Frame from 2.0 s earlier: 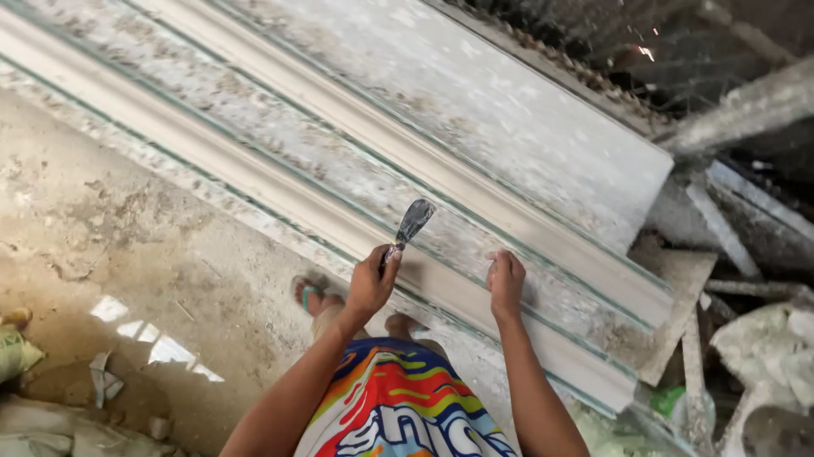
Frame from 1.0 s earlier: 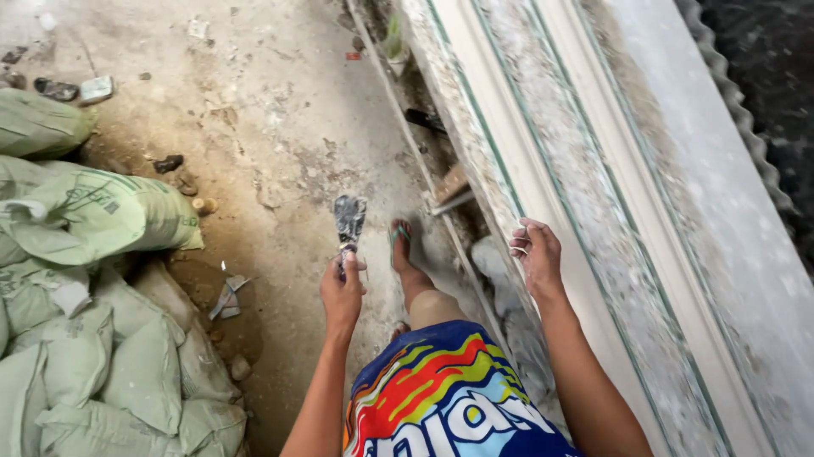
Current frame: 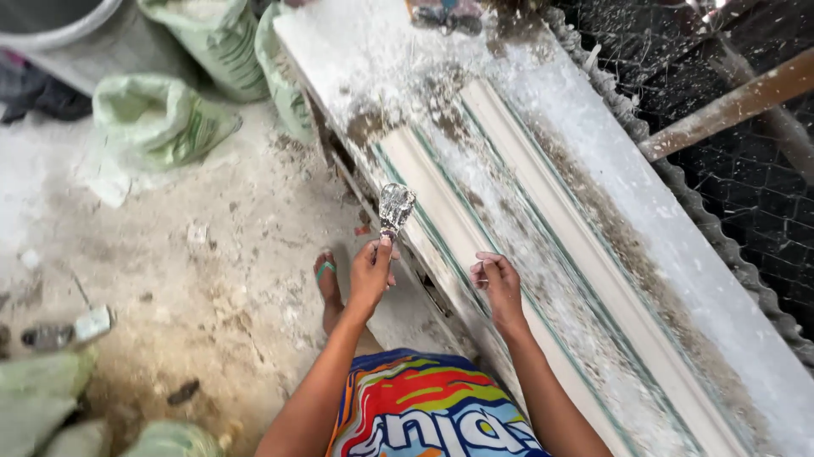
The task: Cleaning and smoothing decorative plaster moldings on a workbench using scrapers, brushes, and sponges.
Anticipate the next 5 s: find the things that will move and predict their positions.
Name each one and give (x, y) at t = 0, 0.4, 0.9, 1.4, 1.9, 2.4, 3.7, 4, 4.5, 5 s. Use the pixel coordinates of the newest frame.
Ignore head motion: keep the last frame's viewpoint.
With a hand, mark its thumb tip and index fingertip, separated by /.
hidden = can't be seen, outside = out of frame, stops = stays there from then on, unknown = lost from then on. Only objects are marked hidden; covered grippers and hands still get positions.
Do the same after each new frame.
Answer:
purple-handled metal scraper: (390, 221) (350, 86) (341, 23) (368, 36) (344, 20) (288, 14) (433, 16) (442, 24) stops
dark plaster-stained scraper: (445, 20) (445, 20) (445, 20) (445, 20) (445, 20) (445, 20) (445, 20) (472, 43) (479, 45) (464, 26)
left hand: (387, 244)/(394, 248) (349, 107)/(354, 101) (346, 35)/(351, 30) (365, 49)/(360, 41) (348, 58)/(338, 27) (285, 18)/(296, 13) (413, 26)/(423, 11) (440, 55)/(456, 51) (456, 35)/(465, 31) (547, 217)/(558, 215)
right hand: (489, 260)/(478, 256) (430, 149)/(429, 144) (419, 133)/(432, 116) (417, 132)/(431, 115) (413, 128)/(426, 112) (371, 100)/(395, 78) (429, 143)/(441, 137) (429, 148)/(440, 142) (439, 165)/(451, 159) (545, 217)/(531, 210)

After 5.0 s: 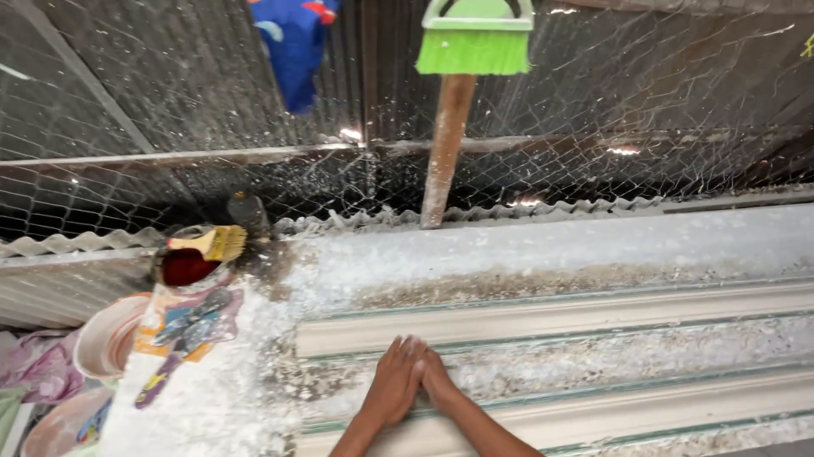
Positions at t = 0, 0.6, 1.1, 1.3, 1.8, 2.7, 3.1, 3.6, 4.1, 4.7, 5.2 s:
green hand brush: (476, 32) (476, 32) (476, 117) (447, 292) (323, 344) (243, 347) (201, 351) (239, 333) (326, 311) (251, 263) (246, 272)
left hand: (420, 365)/(420, 344) (437, 68)/(403, 53) (454, 138)/(441, 133) (440, 289)/(429, 285) (318, 351)/(326, 372) (263, 363)/(255, 365) (215, 360)/(208, 362) (256, 342)/(243, 337) (340, 319)/(317, 301) (261, 277)/(261, 257) (267, 284)/(244, 259)
right hand: (414, 346)/(402, 351) (516, 72)/(529, 54) (497, 117)/(490, 108) (458, 275)/(457, 268) (443, 350)/(440, 338) (430, 367)/(430, 352) (425, 368)/(426, 353) (426, 368)/(428, 355) stops

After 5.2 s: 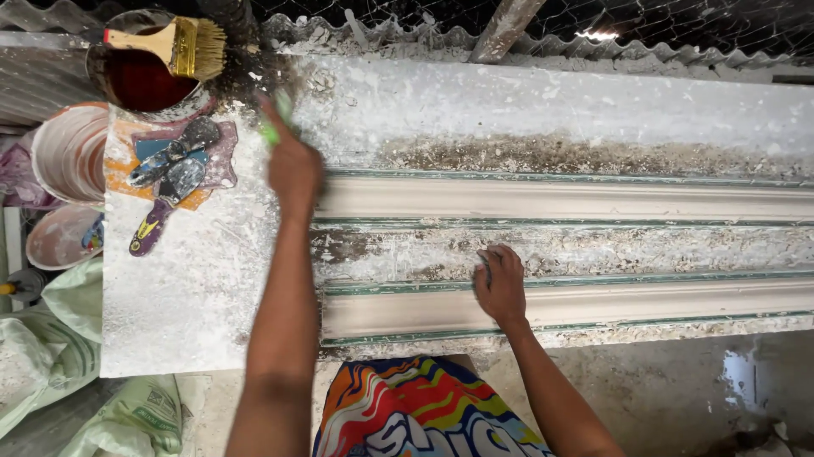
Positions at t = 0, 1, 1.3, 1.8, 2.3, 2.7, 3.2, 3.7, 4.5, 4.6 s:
green hand brush: (276, 119) (300, 50) (471, 129) (386, 168) (382, 121) (537, 122) (623, 132) (367, 190) (404, 219) (493, 213)
left hand: (301, 137)/(268, 97) (328, 85)/(332, 87) (468, 155)/(467, 122) (396, 171)/(379, 145) (397, 144)/(374, 110) (534, 136)/(523, 140) (621, 150)/(620, 120) (374, 189)/(352, 171) (421, 229)/(406, 219) (521, 236)/(487, 203)
right hand: (481, 267)/(482, 254) (480, 266)/(480, 253) (478, 266)/(479, 252) (480, 268)/(481, 251) (583, 221)/(589, 204) (592, 158)/(597, 138) (592, 157)/(594, 139) (592, 157)/(596, 138) (585, 234)/(589, 211) (569, 231)/(574, 207)

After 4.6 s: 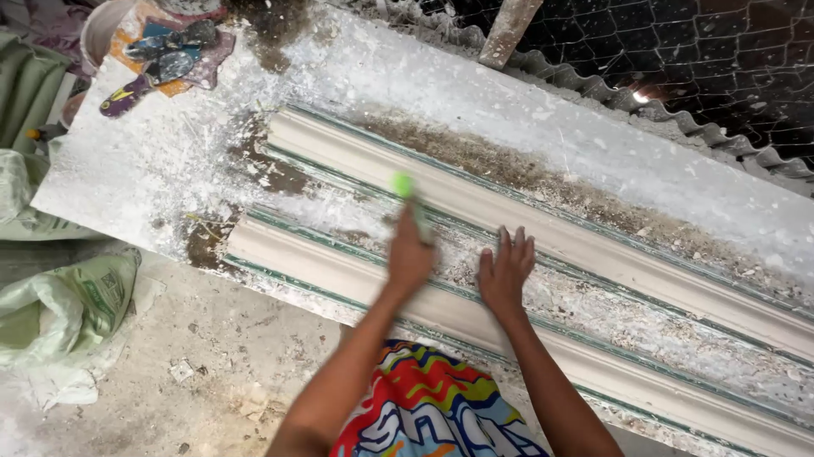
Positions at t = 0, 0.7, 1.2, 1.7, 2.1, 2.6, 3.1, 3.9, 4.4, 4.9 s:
green hand brush: (412, 206) (343, 207) (254, 225) (125, 177) (125, 245) (125, 244) (101, 293) (245, 303) (312, 342) (404, 385)
left hand: (432, 238)/(410, 193) (362, 221)/(336, 188) (277, 243)/(258, 206) (123, 189)/(130, 161) (132, 242)/(126, 237) (123, 245)/(109, 248) (97, 294)/(101, 264) (240, 314)/(262, 314) (294, 350)/(284, 310) (396, 406)/(379, 367)
right hand: (486, 252)/(503, 231) (393, 267)/(400, 236) (383, 268)/(385, 242) (388, 295)/(403, 270) (386, 294)/(400, 269) (384, 294)/(400, 268) (387, 295)/(402, 270) (460, 388)/(476, 378) (466, 381)/(454, 368) (484, 379)/(449, 367)

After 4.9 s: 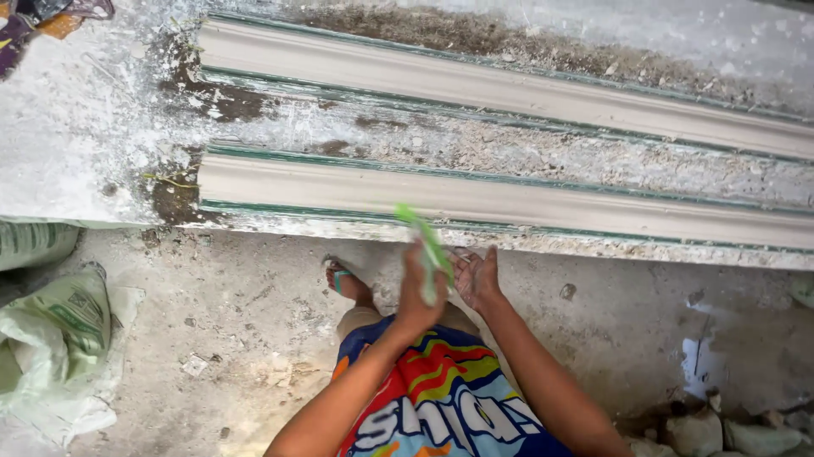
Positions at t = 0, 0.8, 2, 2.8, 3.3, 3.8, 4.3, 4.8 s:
green hand brush: (426, 248) (495, 245) (441, 181) (439, 142) (342, 117) (256, 77) (403, 107) (511, 157)
left hand: (424, 269)/(398, 238) (488, 256)/(480, 234) (443, 158)/(405, 140) (440, 130)/(422, 97) (343, 106)/(326, 104) (267, 69)/(256, 73) (394, 101)/(383, 76) (506, 155)/(477, 127)
right hand: (492, 246)/(457, 250) (518, 241)/(494, 253) (461, 154)/(463, 141) (468, 151)/(473, 134) (466, 148)/(473, 130) (473, 149)/(477, 129) (510, 159)/(520, 134) (543, 159)/(549, 140)

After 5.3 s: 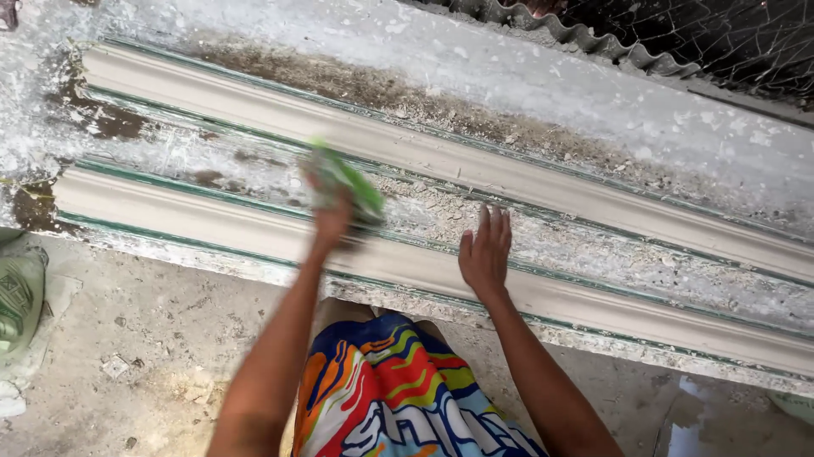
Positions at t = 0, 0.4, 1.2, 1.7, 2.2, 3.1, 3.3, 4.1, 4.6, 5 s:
green hand brush: (345, 185) (324, 132) (213, 49) (358, 83) (325, 91) (184, 71) (365, 146) (452, 81) (525, 138) (393, 60)
left hand: (343, 197)/(340, 184) (308, 137)/(305, 129) (207, 35)/(190, 26) (345, 61)/(351, 74) (364, 113)/(349, 68) (152, 33)/(105, 15) (364, 112)/(333, 76) (458, 76)/(467, 27) (523, 125)/(513, 89) (401, 46)/(366, 43)
right hand: (471, 230)/(491, 205) (477, 229)/(496, 207) (473, 227)/(491, 207) (481, 227)/(497, 211) (478, 227)/(493, 210) (479, 230)/(492, 213) (480, 230)/(494, 214) (500, 231)/(514, 211) (572, 168)/(588, 144) (581, 167)/(595, 145)

